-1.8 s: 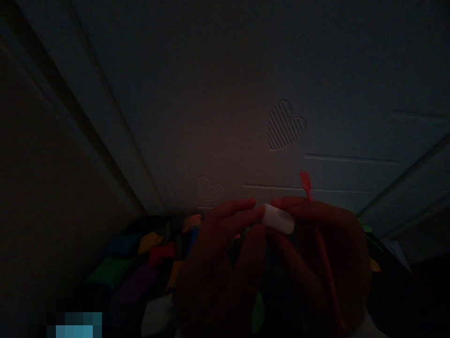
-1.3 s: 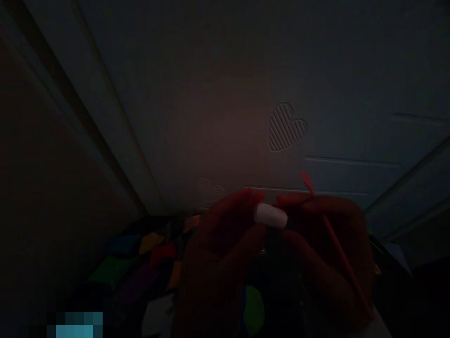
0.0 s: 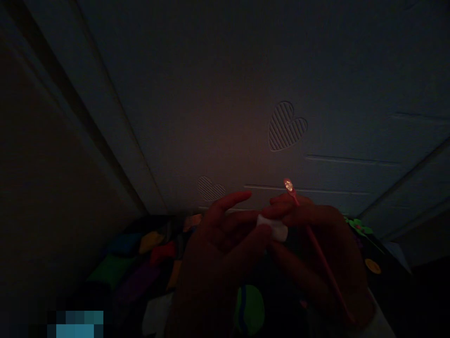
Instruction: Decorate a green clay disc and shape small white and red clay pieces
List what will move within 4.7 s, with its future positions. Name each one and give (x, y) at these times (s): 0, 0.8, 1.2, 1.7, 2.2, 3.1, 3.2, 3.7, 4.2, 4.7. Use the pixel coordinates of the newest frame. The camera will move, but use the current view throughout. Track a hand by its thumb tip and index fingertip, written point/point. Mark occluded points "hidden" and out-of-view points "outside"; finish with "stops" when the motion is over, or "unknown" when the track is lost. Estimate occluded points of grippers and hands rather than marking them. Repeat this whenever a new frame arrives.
small white clay piece: (273, 227) (272, 226) (268, 226) (267, 223) (272, 225) (276, 225) (275, 224) (257, 219) (268, 237) (262, 284)
pink plastic sculpting tool: (318, 250) (321, 252) (318, 248) (331, 249) (340, 246) (341, 247) (339, 246) (336, 239) (367, 262) (295, 300)
left hand: (273, 220)/(254, 197) (268, 215)/(253, 196) (267, 217)/(250, 198) (272, 224)/(252, 192) (276, 236)/(255, 193) (275, 234)/(254, 195) (274, 232)/(253, 194) (254, 214)/(233, 189) (277, 248)/(267, 216) (269, 293)/(263, 260)
right hand: (270, 241)/(282, 226) (271, 243)/(285, 230) (267, 240)/(281, 229) (277, 243)/(297, 221) (282, 236)/(304, 220) (283, 238)/(303, 221) (281, 237)/(302, 219) (285, 232)/(300, 216) (324, 239)/(323, 233) (293, 298)/(281, 285)

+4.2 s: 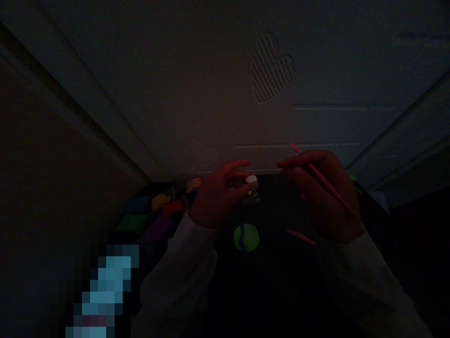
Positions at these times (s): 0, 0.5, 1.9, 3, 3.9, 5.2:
small white clay piece: (252, 181) (253, 221) (255, 225) (257, 224) (257, 224) (262, 218)
pink plastic sculpting tool: (324, 181) (280, 230) hidden hidden hidden hidden
left hand: (259, 188)/(252, 165) (258, 225)/(254, 205) (243, 232)/(250, 214) (250, 236)/(254, 215) (248, 232)/(256, 215) (237, 223)/(245, 216)
right hand: (294, 171)/(293, 166) (278, 228)/(269, 221) (256, 230)/(253, 223) (256, 229)/(254, 221) (258, 228)/(255, 219) (274, 222)/(259, 215)

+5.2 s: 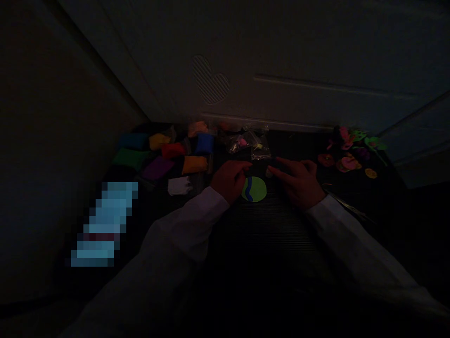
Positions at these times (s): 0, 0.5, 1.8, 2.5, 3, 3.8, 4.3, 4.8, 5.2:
small white clay piece: (269, 173) (269, 173) (269, 174) (270, 173) (272, 171) (265, 177) stops
right hand: (282, 178)/(267, 169) (282, 178)/(267, 169) (282, 179)/(267, 170) (281, 178)/(270, 166) (272, 176)/(273, 171) (265, 182)/(267, 177) stops

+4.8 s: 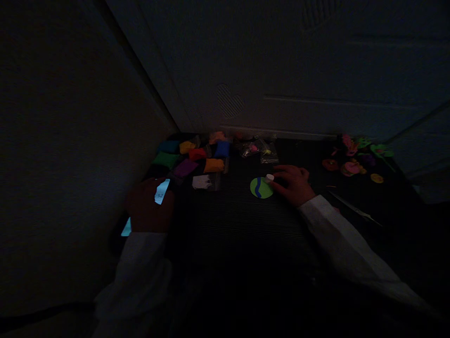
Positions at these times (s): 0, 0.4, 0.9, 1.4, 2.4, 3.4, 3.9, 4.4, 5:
small white clay piece: (269, 178) (270, 178) (278, 173) (277, 174) (279, 181) (283, 181) (282, 181) (279, 179) (278, 175)
left hand: (172, 190)/(166, 181) (233, 191)/(233, 179) (275, 170)/(274, 164) (277, 174)/(273, 165) (283, 181)/(280, 169) (282, 178)/(286, 169) (281, 178)/(285, 169) (283, 182)/(277, 165) (281, 180)/(273, 162)
right hand: (271, 182)/(270, 178) (271, 182)/(271, 178) (279, 177)/(278, 176) (275, 186)/(281, 162) (277, 184)/(274, 175) (277, 188)/(278, 174) (276, 188)/(277, 173) (279, 184)/(276, 172) (278, 180)/(278, 173)

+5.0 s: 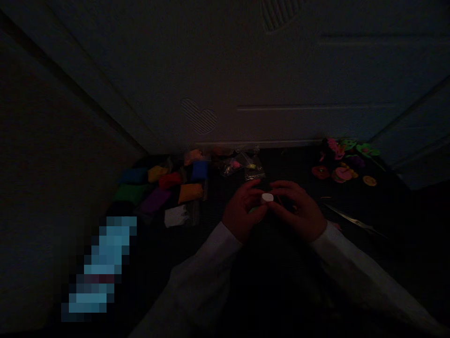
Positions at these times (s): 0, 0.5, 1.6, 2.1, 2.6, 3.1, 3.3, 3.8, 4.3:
small white clay piece: (267, 198) (268, 194) (272, 203) (271, 208) stops
left hand: (272, 206)/(260, 182) (249, 190)/(246, 181) (266, 199)/(264, 193) (269, 206)/(269, 193) (268, 206)/(268, 193) (267, 203)/(269, 193) (268, 203)/(271, 194) (268, 201)/(271, 192) (270, 205)/(272, 191)
right hand: (268, 205)/(267, 195) (271, 197)/(269, 191) (272, 209)/(269, 201) (271, 214)/(268, 203) (269, 215)/(267, 207) (270, 213)/(268, 205) (271, 212)/(269, 204) (269, 217)/(269, 193) (267, 218)/(266, 199)

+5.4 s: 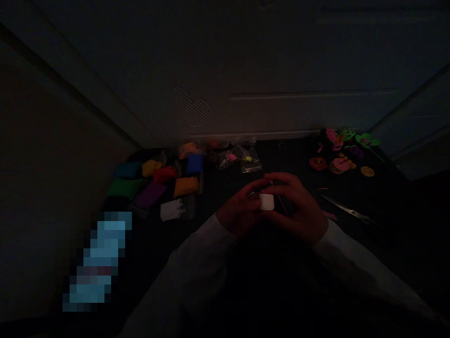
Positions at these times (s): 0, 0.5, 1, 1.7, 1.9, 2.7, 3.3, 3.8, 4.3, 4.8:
left hand: (262, 204)/(267, 182) (261, 201)/(268, 183) (263, 195)/(256, 176) (268, 199)/(257, 177) (269, 200)/(258, 176) (264, 195)/(264, 178) (265, 203)/(266, 180) stops
right hand: (264, 213)/(262, 195) (263, 214)/(262, 195) (267, 203)/(265, 189) (266, 203)/(263, 190) (264, 204)/(261, 190) (262, 211)/(261, 193) (264, 209)/(262, 192) (264, 211)/(262, 194) stops

